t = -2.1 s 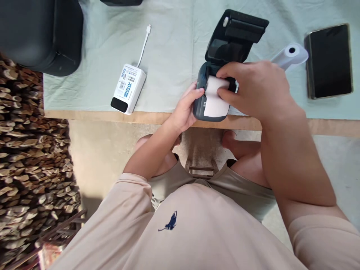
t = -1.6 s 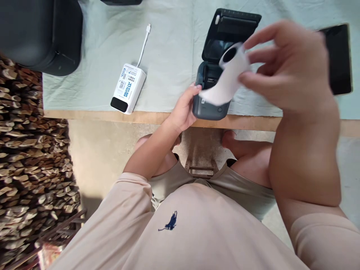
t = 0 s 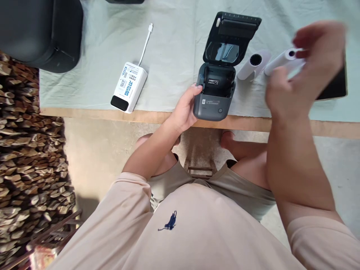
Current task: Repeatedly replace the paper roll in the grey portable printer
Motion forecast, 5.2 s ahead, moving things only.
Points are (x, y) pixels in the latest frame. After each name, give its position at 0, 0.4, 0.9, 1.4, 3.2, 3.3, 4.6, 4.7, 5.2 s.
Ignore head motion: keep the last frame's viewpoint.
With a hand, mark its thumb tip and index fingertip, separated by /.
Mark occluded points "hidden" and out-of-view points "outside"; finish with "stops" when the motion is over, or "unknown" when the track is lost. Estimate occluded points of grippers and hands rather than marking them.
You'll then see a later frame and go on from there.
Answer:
grey portable printer: (217, 78) (218, 77) (218, 78) (214, 82) (219, 74) (219, 74) (216, 86) stops
thicker white paper roll with narrow core: (283, 62) (286, 59) (320, 34) (230, 75) (220, 88) (220, 88) (215, 109) stops
left hand: (196, 84)/(208, 89) (198, 83)/(209, 87) (202, 82)/(210, 88) (206, 83)/(210, 86) (216, 104)/(209, 85) (217, 105)/(209, 83) (211, 85)/(210, 83) (209, 84)/(211, 84) (200, 82)/(212, 83)
right hand: (270, 74)/(286, 41) (266, 77)/(290, 52) (306, 48)/(316, 19) (224, 88)/(234, 76) (235, 63)/(247, 14) (236, 60)/(247, 20) (212, 92)/(223, 60) (211, 96)/(221, 63) (211, 91)/(221, 63)

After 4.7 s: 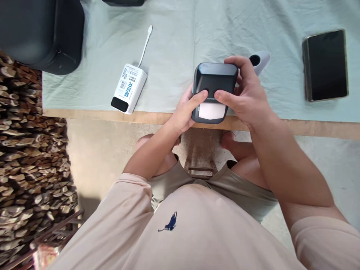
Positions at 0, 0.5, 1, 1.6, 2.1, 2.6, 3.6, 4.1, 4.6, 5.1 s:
grey portable printer: (214, 87) (214, 87) (214, 87) (216, 72) (218, 76) (217, 78) (217, 79) (215, 77) (212, 84) (215, 76)
thin white paper roll with wide black core: (257, 63) (257, 63) (257, 63) (257, 63) (257, 63) (257, 63) (257, 63) (272, 50) (229, 74) (219, 82)
thicker white paper roll with narrow core: (212, 110) (213, 109) (213, 106) (216, 86) (220, 91) (240, 83) (288, 63) stops
left hand: (208, 86)/(210, 85) (199, 83)/(211, 84) (193, 86)/(200, 88) (196, 82)/(209, 74) (204, 83)/(210, 86) (194, 80)/(212, 81) (196, 80)/(213, 81) (197, 79)/(210, 77) (201, 78)/(208, 84) (205, 80)/(209, 83)
right hand: (209, 97)/(220, 65) (210, 92)/(219, 64) (217, 86)/(218, 59) (249, 47)/(239, 65) (223, 98)/(217, 84) unknown

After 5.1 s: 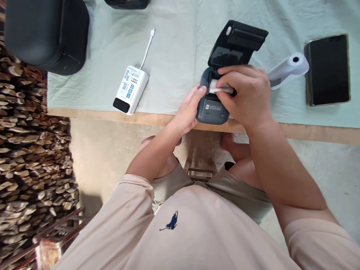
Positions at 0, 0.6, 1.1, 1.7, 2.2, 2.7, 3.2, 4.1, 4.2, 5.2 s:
grey portable printer: (215, 79) (215, 76) (214, 76) (218, 81) (217, 88) (217, 89) (217, 90) (217, 75) (218, 76) (212, 79)
thin white paper roll with wide black core: (218, 86) (215, 88) (215, 92) (219, 96) (215, 111) (213, 111) (213, 111) (216, 87) (218, 92) (238, 80)
left hand: (205, 83)/(209, 87) (209, 87)/(205, 92) (211, 96)/(206, 91) (215, 104)/(210, 90) (214, 93)/(209, 87) (200, 84)/(210, 82) (195, 88)/(207, 82) (193, 85)/(207, 77) stops
right hand: (220, 88)/(214, 88) (212, 97)/(211, 104) (214, 106)/(213, 106) (234, 83)/(232, 68) (215, 91)/(223, 66) (214, 93)/(225, 67) (220, 94)/(223, 72) (232, 66)/(234, 69) (220, 81)/(224, 81) (239, 91)/(244, 70)

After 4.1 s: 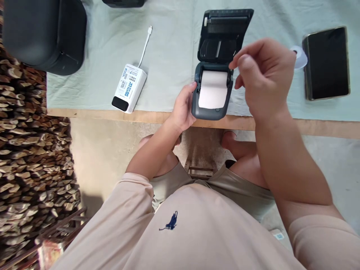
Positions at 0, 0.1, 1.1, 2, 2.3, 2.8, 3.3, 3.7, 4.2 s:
thin white paper roll with wide black core: (214, 83) (215, 85) (235, 71) (253, 65) (250, 69) (249, 76) stops
thicker white paper roll with narrow core: (298, 58) (298, 58) (298, 58) (298, 58) (298, 58) (298, 58) (308, 47) hidden (221, 83)
left hand: (191, 82)/(205, 73) (193, 83)/(207, 75) (192, 80)/(205, 74) (192, 80)/(208, 75) (193, 81)/(207, 77) (195, 79)/(209, 76) (195, 80)/(209, 80) (195, 79)/(209, 81) (201, 83)/(207, 84)
right hand: (229, 60)/(231, 63) (217, 76)/(222, 76) (237, 86)/(242, 64) (240, 84)/(253, 56) (235, 86)/(251, 55) (276, 77)/(312, 46) (291, 62)/(326, 31) (271, 64)/(279, 21) (218, 91)/(216, 85)

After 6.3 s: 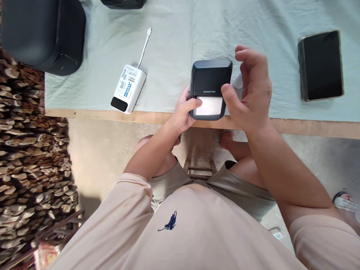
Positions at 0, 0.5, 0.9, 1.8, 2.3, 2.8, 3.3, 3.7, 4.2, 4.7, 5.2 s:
grey portable printer: (210, 86) (212, 86) (213, 86) (212, 86) (210, 84) (215, 74) (215, 76) stops
thicker white paper roll with narrow core: (210, 105) (211, 109) (212, 109) (212, 107) (208, 101) (215, 88) (217, 91) (219, 92) (336, 27) (299, 52) (281, 60)
left hand: (206, 96)/(203, 87) (205, 100)/(204, 87) (205, 85)/(208, 86) (191, 86)/(202, 84) (187, 76)/(207, 78) (191, 80)/(210, 82) (201, 83)/(208, 85) (204, 84)/(209, 85) (195, 81)/(209, 79) stops

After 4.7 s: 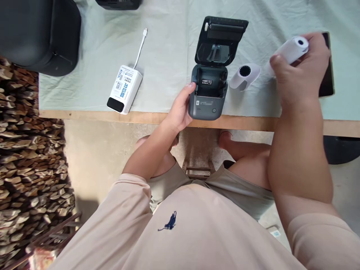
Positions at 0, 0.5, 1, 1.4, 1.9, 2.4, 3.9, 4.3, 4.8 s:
grey portable printer: (210, 77) (209, 77) (211, 77) (210, 78) (207, 83) (209, 76) (214, 79) (210, 78) (209, 85)
thin white paper roll with wide black core: (242, 76) (242, 76) (242, 76) (247, 59) (218, 79) (213, 84) (215, 92) (212, 92) (211, 102)
thicker white paper roll with narrow core: (289, 52) (273, 60) stops
left hand: (191, 82)/(205, 79) (193, 80)/(205, 79) (194, 81)/(204, 82) (196, 81)/(202, 87) (200, 82)/(203, 85) (199, 81)/(202, 85) (207, 107)/(203, 79) (208, 108)/(196, 70) (210, 106)/(195, 70)
right hand: (268, 68)/(288, 49) (269, 79)/(286, 35) (236, 85)/(239, 70) (239, 75)/(262, 49) (219, 88)/(211, 77) (215, 88)/(209, 88) (239, 55)/(247, 14) (219, 74)/(223, 65) (212, 93)/(217, 90)

